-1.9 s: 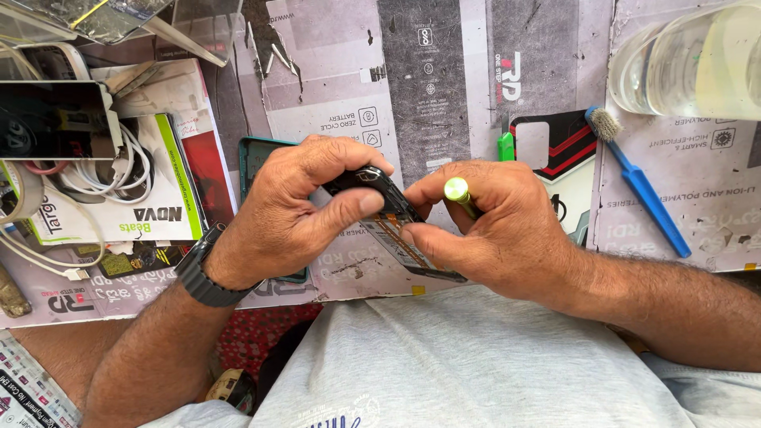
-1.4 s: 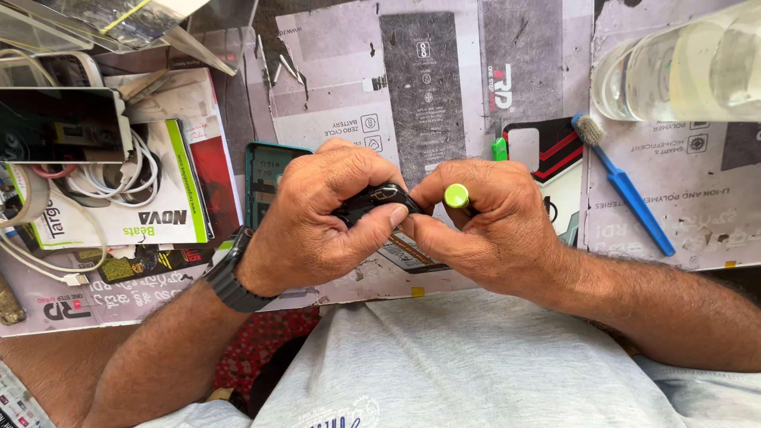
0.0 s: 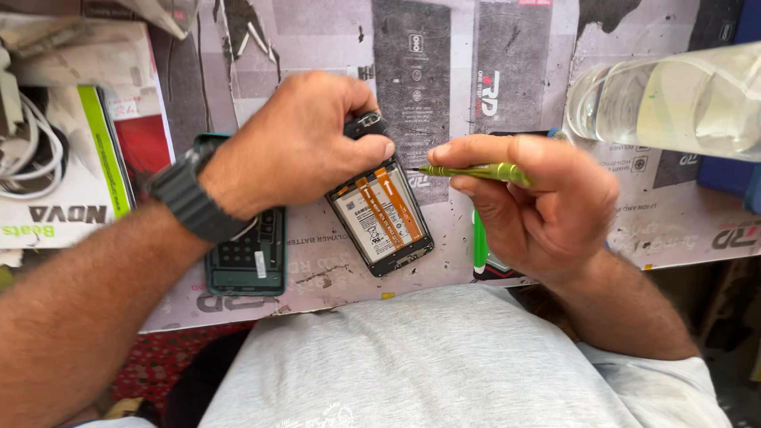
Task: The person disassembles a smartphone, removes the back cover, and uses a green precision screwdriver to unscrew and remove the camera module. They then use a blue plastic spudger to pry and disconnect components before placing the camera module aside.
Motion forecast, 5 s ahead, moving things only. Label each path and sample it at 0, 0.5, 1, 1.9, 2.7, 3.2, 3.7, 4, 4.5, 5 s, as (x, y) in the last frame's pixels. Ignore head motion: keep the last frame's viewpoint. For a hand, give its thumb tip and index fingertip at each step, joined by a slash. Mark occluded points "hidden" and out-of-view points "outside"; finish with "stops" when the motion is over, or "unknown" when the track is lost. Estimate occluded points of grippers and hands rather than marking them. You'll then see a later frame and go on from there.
green precision screwdriver: (473, 172) (446, 166) (444, 165) (425, 192) (420, 188) (415, 178) (425, 167) (427, 167) (431, 173) (432, 174)
left hand: (386, 147)/(372, 140) (385, 140)/(369, 133) (385, 137)/(367, 133) (385, 138)/(370, 134) (382, 139)/(365, 135) (385, 140)/(366, 134) (384, 137)/(362, 137) (384, 136)/(369, 133) (386, 138)/(371, 130) (386, 138)/(371, 125)
right hand: (470, 191)/(509, 141) (458, 176)/(487, 144) (458, 174)/(487, 142) (425, 204)/(450, 184) (431, 215)/(426, 195) (432, 192)/(427, 188) (436, 177)/(437, 165) (440, 179)/(438, 166) (429, 186)/(440, 154) (427, 187)/(436, 154)

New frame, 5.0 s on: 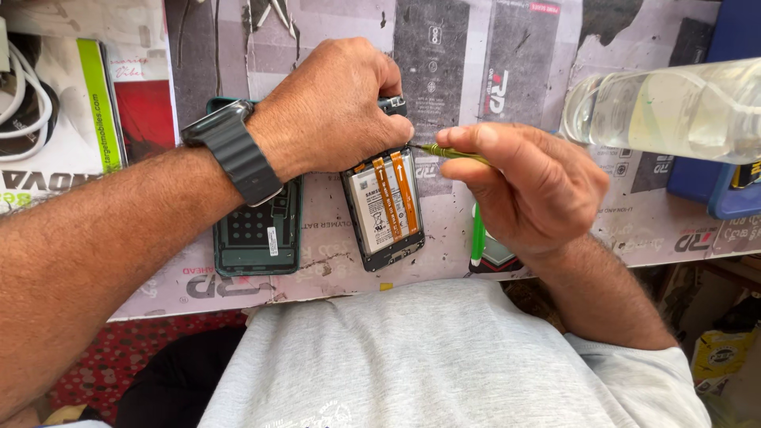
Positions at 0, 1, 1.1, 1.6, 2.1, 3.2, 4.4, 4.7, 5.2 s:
green precision screwdriver: (466, 156) (472, 155) (450, 161) (473, 162) (479, 167) (480, 169) (578, 172) (529, 134) (501, 122)
left hand: (400, 127)/(385, 114) (407, 129)/(391, 116) (405, 130)/(389, 117) (410, 130)/(392, 109) (406, 129)/(392, 109) (405, 129)/(389, 106) (422, 152)/(409, 120) (415, 135)/(418, 101) (406, 125)/(399, 115)
right hand: (455, 170)/(476, 135) (450, 171)/(475, 133) (452, 172)/(475, 135) (456, 165)/(477, 133) (454, 168)/(480, 134) (447, 168)/(470, 142) (557, 176)/(633, 124) (510, 138)/(556, 87) (495, 132)/(531, 82)

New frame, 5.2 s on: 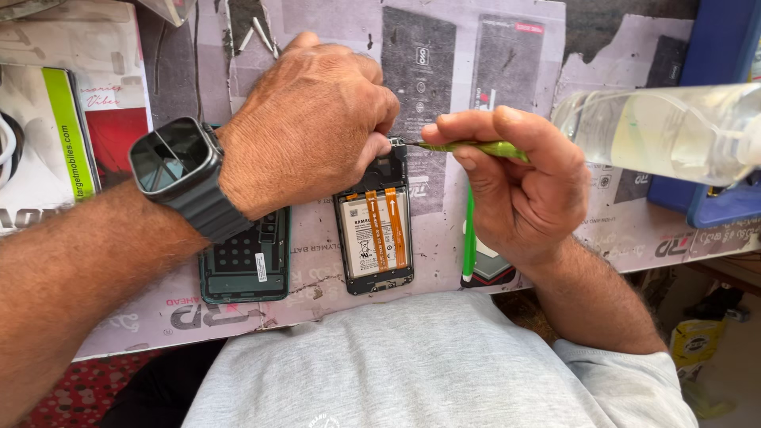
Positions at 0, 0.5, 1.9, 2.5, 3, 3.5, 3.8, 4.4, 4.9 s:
green precision screwdriver: (476, 147) (465, 151) (420, 155) (435, 185) (315, 205) (278, 192) (321, 188) (529, 145) (557, 142)
left hand: (385, 144)/(378, 135) (382, 147)/(369, 139) (376, 156)/(368, 142) (350, 113)/(362, 110) (181, 169)/(205, 164) (189, 145)/(201, 144) (224, 183)/(242, 169) (395, 170)/(393, 146) (416, 157)/(407, 152)
right hand: (471, 155)/(502, 112) (460, 156)/(489, 114) (435, 152)/(436, 137) (429, 191)/(454, 140) (322, 200)/(311, 170) (285, 187)/(264, 160) (326, 182)/(321, 146) (537, 160)/(614, 95) (558, 162)/(641, 99)

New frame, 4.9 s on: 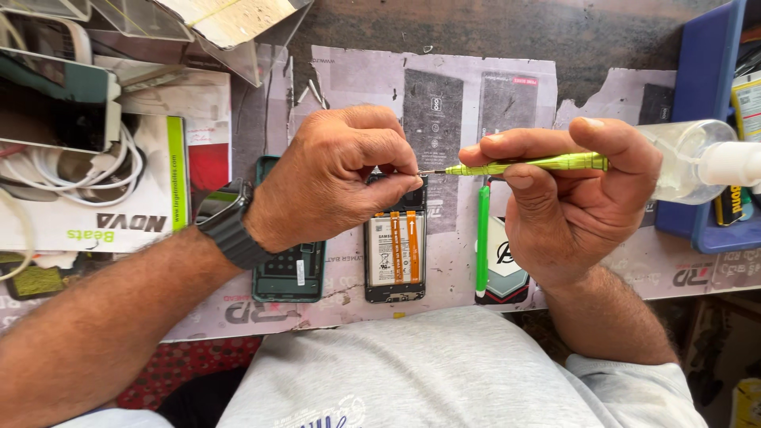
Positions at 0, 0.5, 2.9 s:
green precision screwdriver: (523, 165) (525, 171) (511, 193)
right hand: (527, 181)/(579, 130) (532, 185)/(586, 136) (519, 200)/(567, 162)

